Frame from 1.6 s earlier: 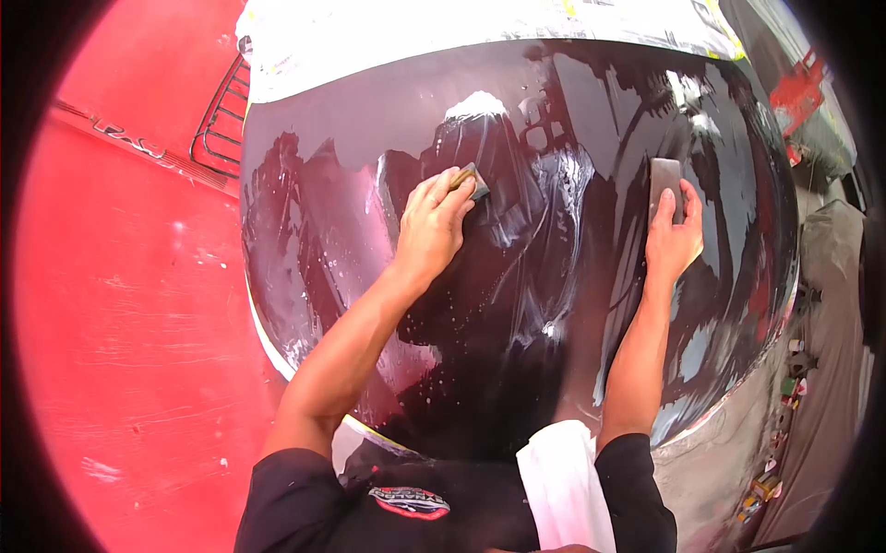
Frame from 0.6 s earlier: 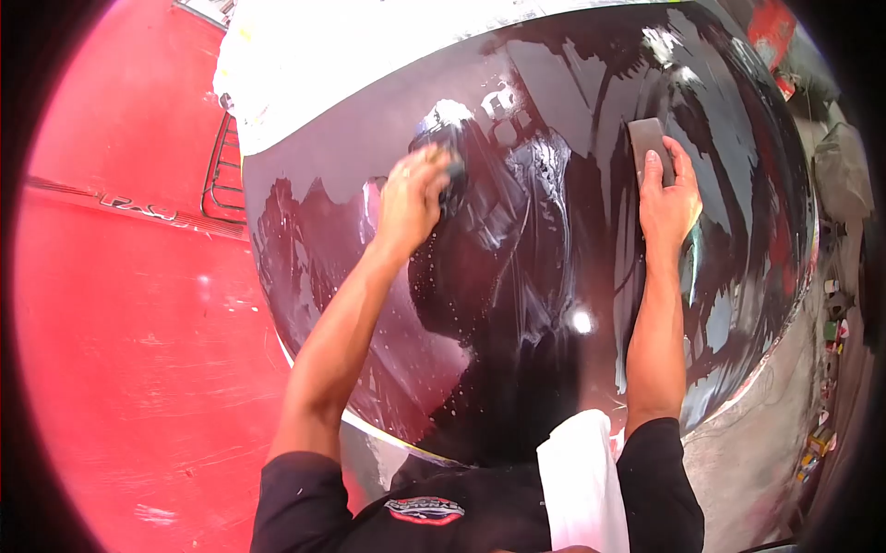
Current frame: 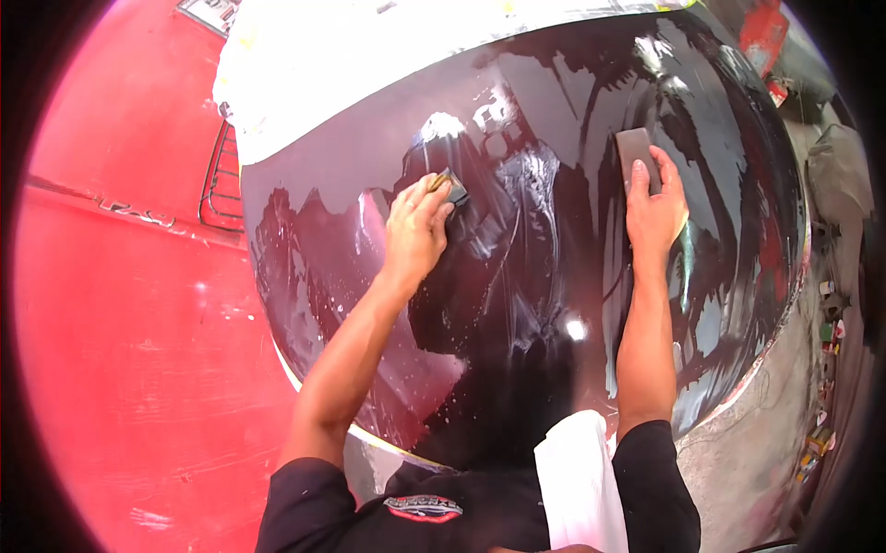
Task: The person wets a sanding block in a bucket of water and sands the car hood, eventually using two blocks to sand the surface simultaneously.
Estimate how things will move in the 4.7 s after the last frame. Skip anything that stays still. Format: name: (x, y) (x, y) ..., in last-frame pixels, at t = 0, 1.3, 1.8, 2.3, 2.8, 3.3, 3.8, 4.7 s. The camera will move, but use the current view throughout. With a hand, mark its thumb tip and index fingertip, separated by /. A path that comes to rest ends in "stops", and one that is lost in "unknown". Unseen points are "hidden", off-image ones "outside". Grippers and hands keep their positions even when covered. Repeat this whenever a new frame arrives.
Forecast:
sanding block wrapped in gray and yellow sandpaper: (450, 188) (484, 105) (477, 107) (500, 136) (501, 149) (485, 107) (507, 171) (511, 107)
left hand: (445, 203)/(446, 180) (485, 108)/(480, 91) (477, 115)/(476, 96) (498, 142)/(497, 121) (495, 156)/(498, 135) (488, 133)/(487, 115) (495, 177)/(503, 155) (503, 119)/(507, 104)

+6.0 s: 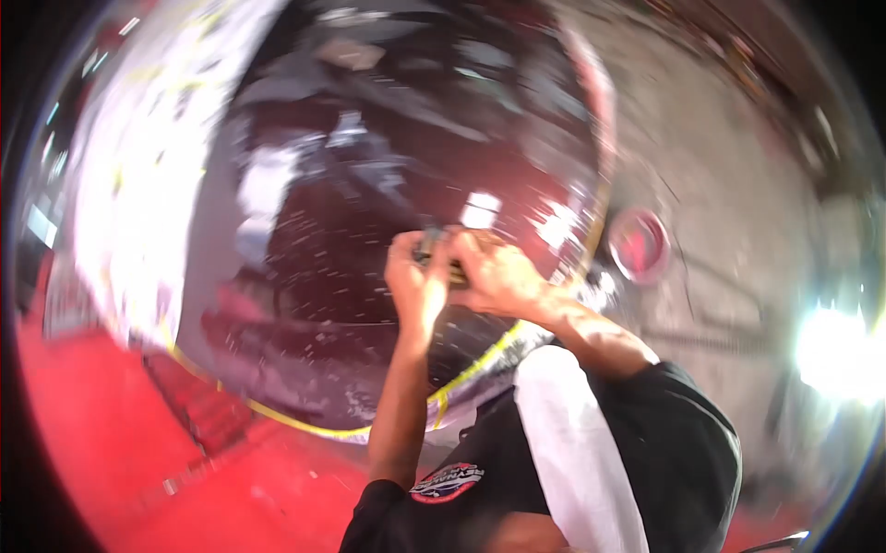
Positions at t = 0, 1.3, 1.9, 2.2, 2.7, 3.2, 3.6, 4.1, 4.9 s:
sanding block wrapped in gray and yellow sandpaper: (435, 254) (637, 258) (608, 284) (593, 266) (541, 212) (392, 92) (329, 96) (335, 83) (292, 82)
left hand: (443, 236)/(429, 238) (467, 264)/(438, 231) (480, 269)/(447, 233) (504, 272)/(473, 233) (493, 267)/(468, 234) (350, 211)/(336, 200) (284, 188)/(254, 180) (251, 124)/(238, 110) (286, 138)/(256, 141)
right hand: (460, 285)/(456, 248) (634, 259)/(639, 251) (611, 290)/(608, 286) (611, 283)/(614, 278) (657, 254)/(664, 241) (393, 111)/(387, 87) (334, 109)/(318, 91) (335, 98)/(329, 77) (294, 92)/(286, 77)

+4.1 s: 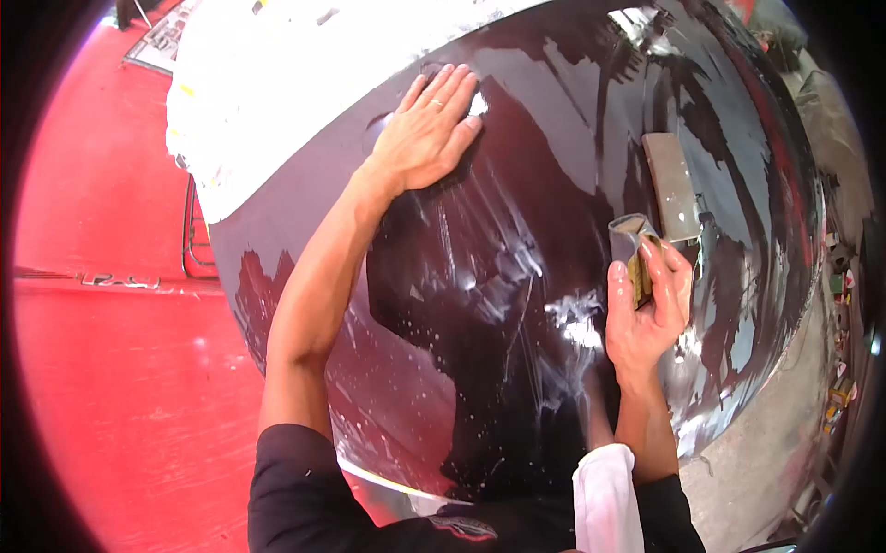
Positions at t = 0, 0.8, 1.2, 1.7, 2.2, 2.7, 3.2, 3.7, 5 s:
sanding block wrapped in gray and yellow sandpaper: (635, 252) (597, 176) (658, 164) (657, 165) (488, 105) (505, 130) (475, 98) (495, 127) (493, 120)
left hand: (474, 121)/(473, 73) (505, 232)/(461, 182) (471, 73)/(455, 38) (610, 338)/(622, 288) (618, 356)/(625, 295) (621, 350)/(629, 294) (620, 341)/(626, 284) (619, 338)/(623, 289) (623, 337)/(629, 284)
right hand: (613, 264)/(640, 234) (583, 193)/(597, 159) (639, 170)/(667, 154) (639, 172)/(664, 147) (504, 116)/(487, 96) (524, 140)/(497, 118) (489, 107)/(468, 87) (505, 140)/(491, 118) (509, 131)/(489, 111)

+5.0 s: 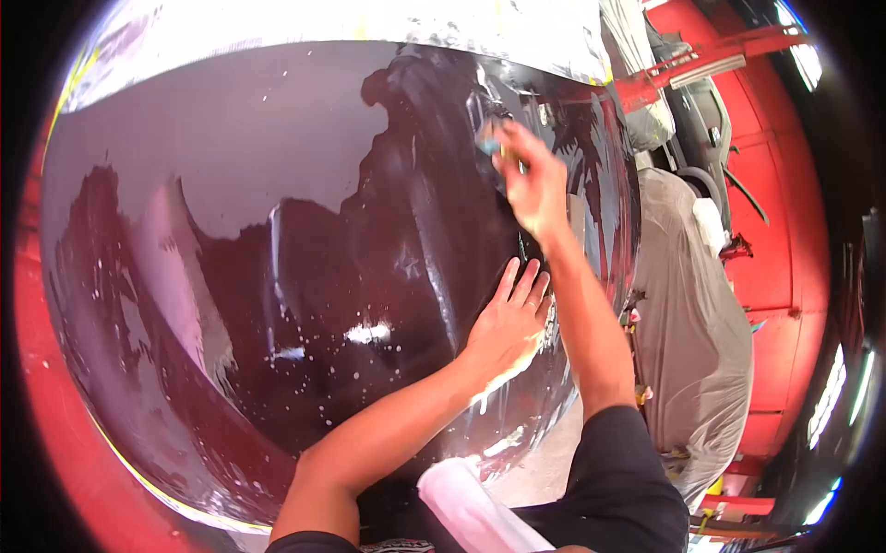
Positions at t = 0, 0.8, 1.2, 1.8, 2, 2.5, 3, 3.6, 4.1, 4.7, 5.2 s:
sanding block wrapped in gray and yellow sandpaper: (493, 140) (497, 162) (493, 138) (488, 201) (469, 128) (483, 200) (477, 154) (463, 120) (525, 317) (491, 182) (470, 132)
left hand: (539, 332)/(547, 293) (538, 336)/(546, 299) (543, 334)/(554, 293) (536, 339)/(541, 304) (542, 330)/(551, 296) (540, 335)/(545, 302) (542, 330)/(550, 301) (535, 334)/(546, 305) (539, 319)/(501, 268) (494, 200)/(500, 143) (464, 138)/(473, 114)
right hand: (500, 154)/(497, 132) (499, 171)/(500, 152) (501, 149)/(497, 128) (498, 212)/(491, 197) (484, 145)/(476, 125) (491, 211)/(490, 197) (487, 172)/(484, 151) (469, 134)/(468, 118) (548, 293)/(531, 290) (586, 214)/(599, 205) (575, 212)/(591, 201)

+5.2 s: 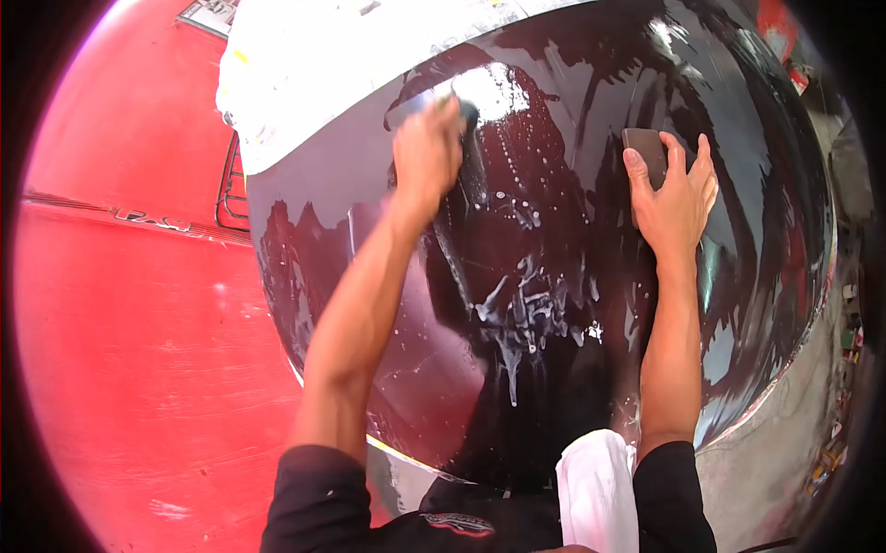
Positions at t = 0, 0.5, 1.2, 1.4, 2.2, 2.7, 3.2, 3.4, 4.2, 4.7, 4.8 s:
sanding block wrapped in gray and yellow sandpaper: (461, 113) (477, 138) (490, 163) (460, 112) (477, 163) (473, 119) (473, 169) (466, 138) (464, 155) (482, 148) (478, 187)
left hand: (455, 121)/(455, 98) (470, 151)/(472, 126) (483, 172)/(484, 147) (463, 124)/(458, 103) (472, 176)/(475, 151) (473, 134)/(473, 110) (471, 174)/(472, 148) (467, 154)/(465, 130) (460, 165)/(466, 141) (473, 163)/(482, 135) (470, 205)/(480, 176)

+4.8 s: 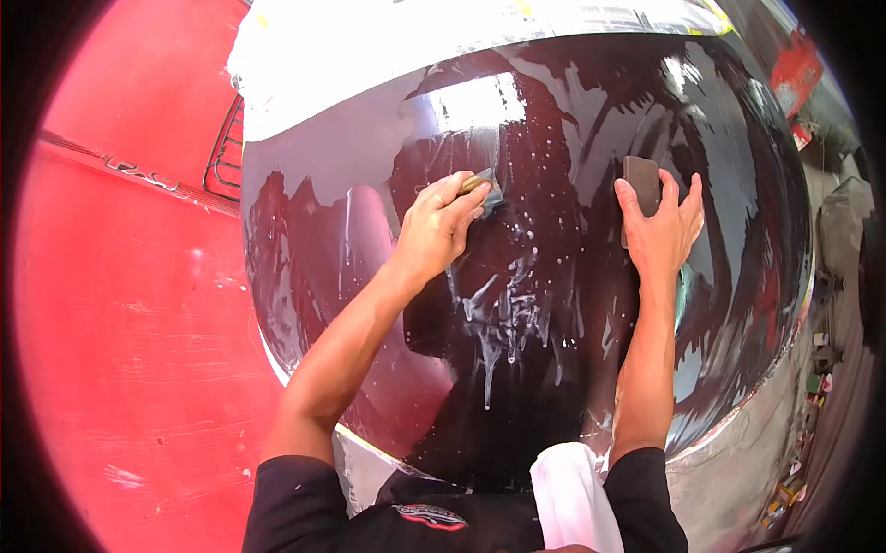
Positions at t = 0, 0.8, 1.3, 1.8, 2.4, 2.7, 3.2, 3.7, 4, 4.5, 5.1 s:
sanding block wrapped in gray and yellow sandpaper: (483, 188) (518, 126) (517, 207) (457, 133) (516, 155) (512, 107) (528, 175) (534, 126) (473, 196) (443, 135) (435, 151)
left hand: (472, 203)/(487, 177) (504, 138)/(516, 121) (493, 201)/(509, 179) (448, 139)/(456, 117) (506, 165)/(516, 142) (502, 118)/(508, 96) (517, 183)/(533, 160) (523, 128)/(531, 113) (454, 202)/(472, 182) (437, 140)/(440, 116) (426, 167)/(431, 142)

